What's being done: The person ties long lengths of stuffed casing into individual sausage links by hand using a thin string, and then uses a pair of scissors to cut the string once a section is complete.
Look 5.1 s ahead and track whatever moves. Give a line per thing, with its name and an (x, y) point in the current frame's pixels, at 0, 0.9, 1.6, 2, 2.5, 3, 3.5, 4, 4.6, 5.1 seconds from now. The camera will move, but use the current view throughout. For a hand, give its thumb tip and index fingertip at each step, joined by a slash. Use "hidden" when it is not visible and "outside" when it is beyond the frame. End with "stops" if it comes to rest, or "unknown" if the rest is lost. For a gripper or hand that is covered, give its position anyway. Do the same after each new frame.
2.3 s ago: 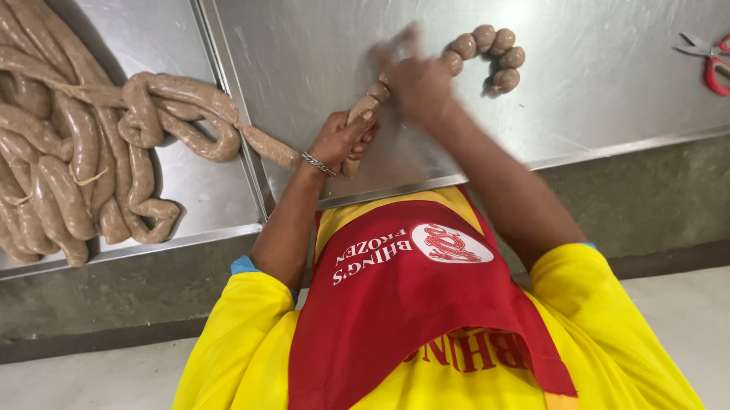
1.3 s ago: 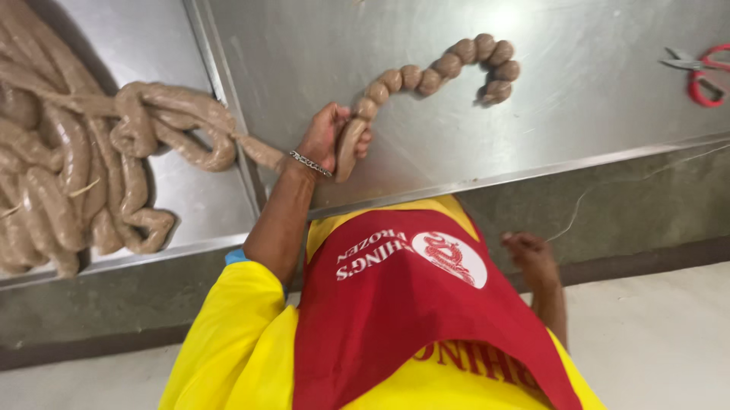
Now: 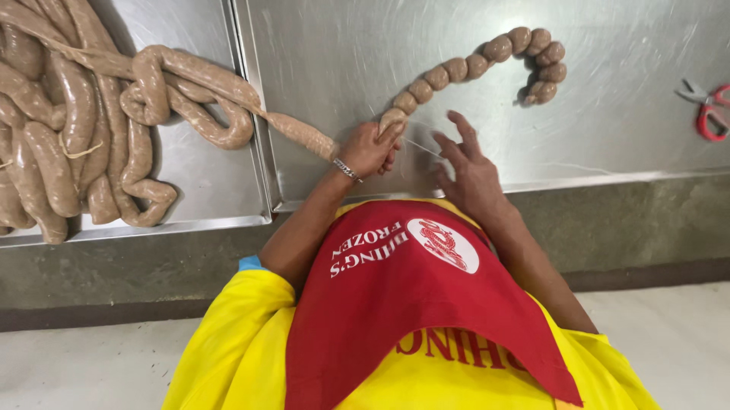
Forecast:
chain of round sausage links: (479, 63) (454, 66) (479, 52) (447, 51) (451, 51) (416, 53) (421, 45) (415, 44) (423, 22) (405, 27)
long stuffed sausage casing: (291, 128) (278, 131) (309, 126) (289, 146) (296, 135) (279, 147) (271, 140) (267, 135) (281, 122) (280, 131)
thin white string: (439, 154) (454, 194) (483, 175) (512, 156) (371, 141) (435, 148) (369, 128) (466, 166) hidden hidden
left hand: (398, 128)/(392, 153) (367, 122)/(370, 130) (391, 129)/(396, 133) (396, 136)/(401, 146) (377, 123)/(390, 124) (359, 117)/(369, 125) (346, 119)/(349, 127) (337, 104)/(343, 113) (356, 111)/(362, 118) (357, 100)/(368, 107)
right hand: (432, 181)/(417, 153) (511, 242)/(507, 247) (420, 151)/(386, 112) (438, 145)/(443, 78) (410, 170)/(369, 149) (464, 157)/(458, 144) (535, 238)/(523, 234) (576, 207)/(570, 212) (379, 105)/(353, 68) (486, 172)/(476, 158)

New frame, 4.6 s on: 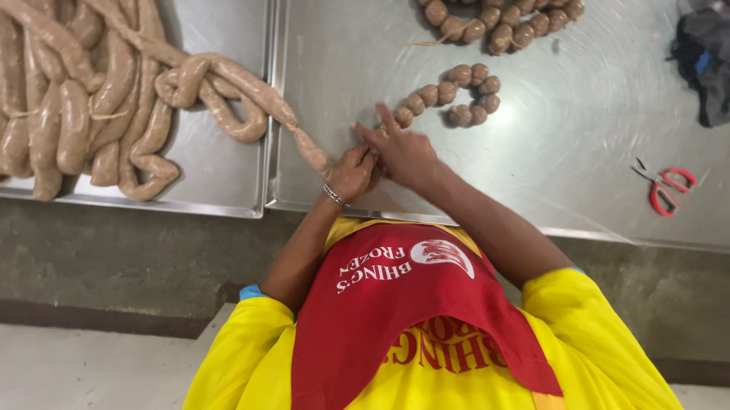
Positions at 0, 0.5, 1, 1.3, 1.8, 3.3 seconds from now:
chain of round sausage links: (447, 91) (431, 92) (439, 84) (433, 85) (432, 92) (425, 90)
red-handled scissors: (664, 186) (664, 186) (664, 186) (664, 186) (653, 195) (454, 189)
thin white string: hidden hidden (479, 240) (463, 214) (440, 180) (408, 171)
left hand: (377, 151)/(380, 159) (379, 143)/(386, 151) (372, 145)/(375, 145) (358, 140)/(366, 135) (365, 155)/(369, 145) (365, 164)/(374, 170)
right hand: (398, 151)/(382, 116) (487, 222)/(480, 208) (566, 316)/(559, 310) (590, 276)/(589, 294) (637, 210)/(659, 193) (449, 191)/(451, 190)

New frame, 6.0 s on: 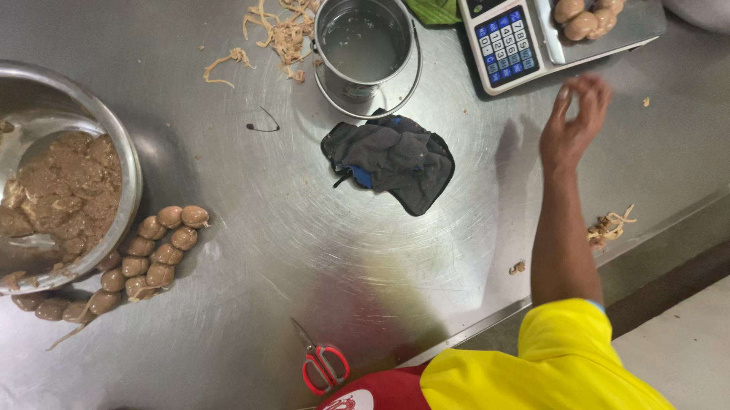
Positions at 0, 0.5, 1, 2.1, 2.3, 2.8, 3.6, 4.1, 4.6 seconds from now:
chain of round sausage links: (587, 17) (587, 17) (658, 68) (482, 311) (442, 336) (394, 325) stops
right hand: (563, 91)/(566, 89) (508, 171)/(505, 171) (644, 110)/(713, 57) (461, 342)/(466, 326) (397, 367)/(397, 353) outside outside outside outside

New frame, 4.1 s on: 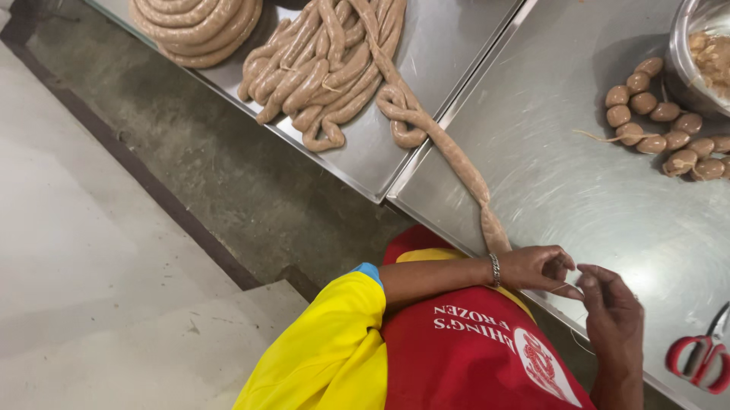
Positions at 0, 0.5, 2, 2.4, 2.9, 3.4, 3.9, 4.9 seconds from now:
long stuffed sausage casing: (473, 184) (467, 183) (500, 211) (477, 186) (472, 177) (481, 182) (471, 190) (488, 209)
red-handled scissors: (703, 353) (703, 353) (703, 353) (703, 353) (703, 353) (703, 353) (688, 356) outside
thin white string: (574, 287) (579, 250) outside (612, 276) (682, 308) (687, 348) (668, 311) (668, 311)
left hand: (568, 287)/(571, 268) (545, 264)/(555, 242) (554, 310)/(585, 282) (560, 275)/(565, 278) (555, 278)/(550, 285) (562, 260)/(558, 269) (454, 185)/(473, 154) (524, 262)/(549, 239)
right hand: (582, 277)/(579, 278) (570, 254)/(572, 257) (567, 303)/(553, 310) (599, 318)/(586, 315) (695, 397)/(680, 394) (598, 389)/(588, 394) (673, 383)/(702, 383) (708, 392)/(691, 364)

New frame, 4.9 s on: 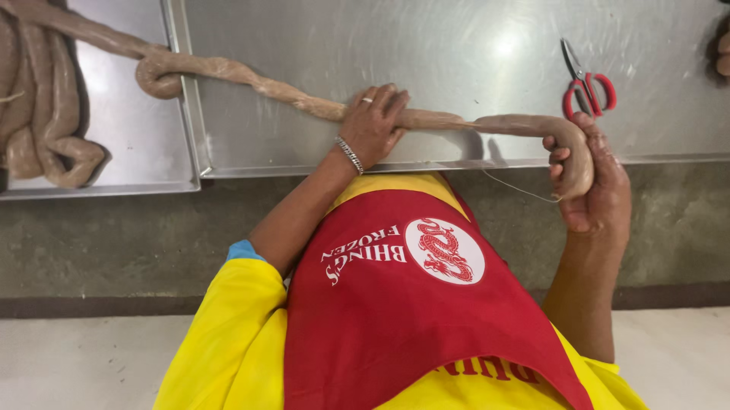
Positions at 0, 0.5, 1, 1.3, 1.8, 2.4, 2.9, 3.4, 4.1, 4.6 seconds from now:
long stuffed sausage casing: (331, 110) (324, 127) (336, 122) (335, 136) (348, 141) (355, 150) (328, 140) (332, 115) (352, 138) (303, 117)
left hand: (403, 133)/(406, 93) (397, 171)/(377, 144) (399, 156)/(397, 129) (334, 156)/(315, 135) (355, 154)/(330, 145) (360, 162)/(339, 154) (294, 140)/(290, 128) (424, 126)/(423, 73) (338, 157)/(314, 135) (386, 141)/(373, 117)
right hand: (602, 135)/(579, 120) (542, 110)/(588, 70) (405, 141)/(419, 131) (457, 125)/(467, 118) (459, 153)/(455, 94) (374, 148)/(384, 142) (378, 170)/(385, 145) (454, 133)/(467, 105) (478, 120)/(489, 104) (581, 175)/(573, 175)

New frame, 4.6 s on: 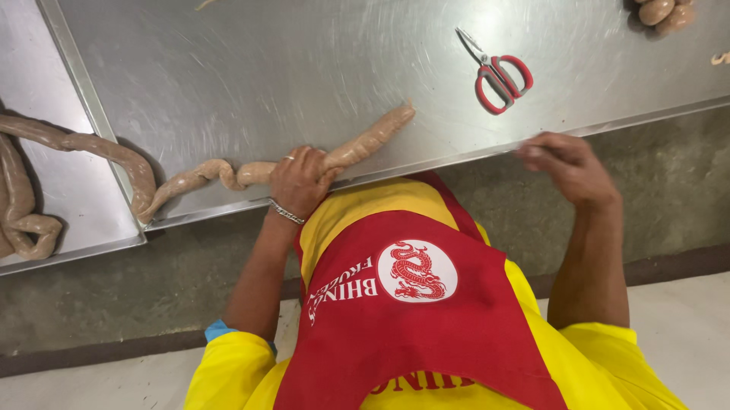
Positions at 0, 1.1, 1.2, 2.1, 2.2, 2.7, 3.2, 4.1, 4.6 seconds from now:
long stuffed sausage casing: (257, 173) (262, 177) (262, 179) (248, 184) (244, 186) (248, 184) (223, 191) (253, 179) (242, 182)
red-handled scissors: (497, 77) (512, 56) (524, 67) stops
thin white string: hidden (417, 100) (438, 111) (482, 131) (488, 134) (520, 149) (458, 210) (451, 208) (447, 207)
left hand: (340, 171)/(322, 153) (376, 133)/(357, 90) (375, 139)/(357, 96) (406, 126)/(410, 138) (415, 126)/(417, 136) (405, 104)/(405, 129) (389, 89)/(394, 112) (400, 107)/(397, 129) (382, 114)/(389, 130)
right hand: (531, 152)/(524, 154) (517, 75)/(515, 54) (534, 82)/(540, 62) (489, 122)/(518, 57) (473, 99)/(483, 42) (611, 212)/(602, 211) (483, 235)/(482, 242) (399, 172)/(384, 123) (487, 249)/(482, 247)

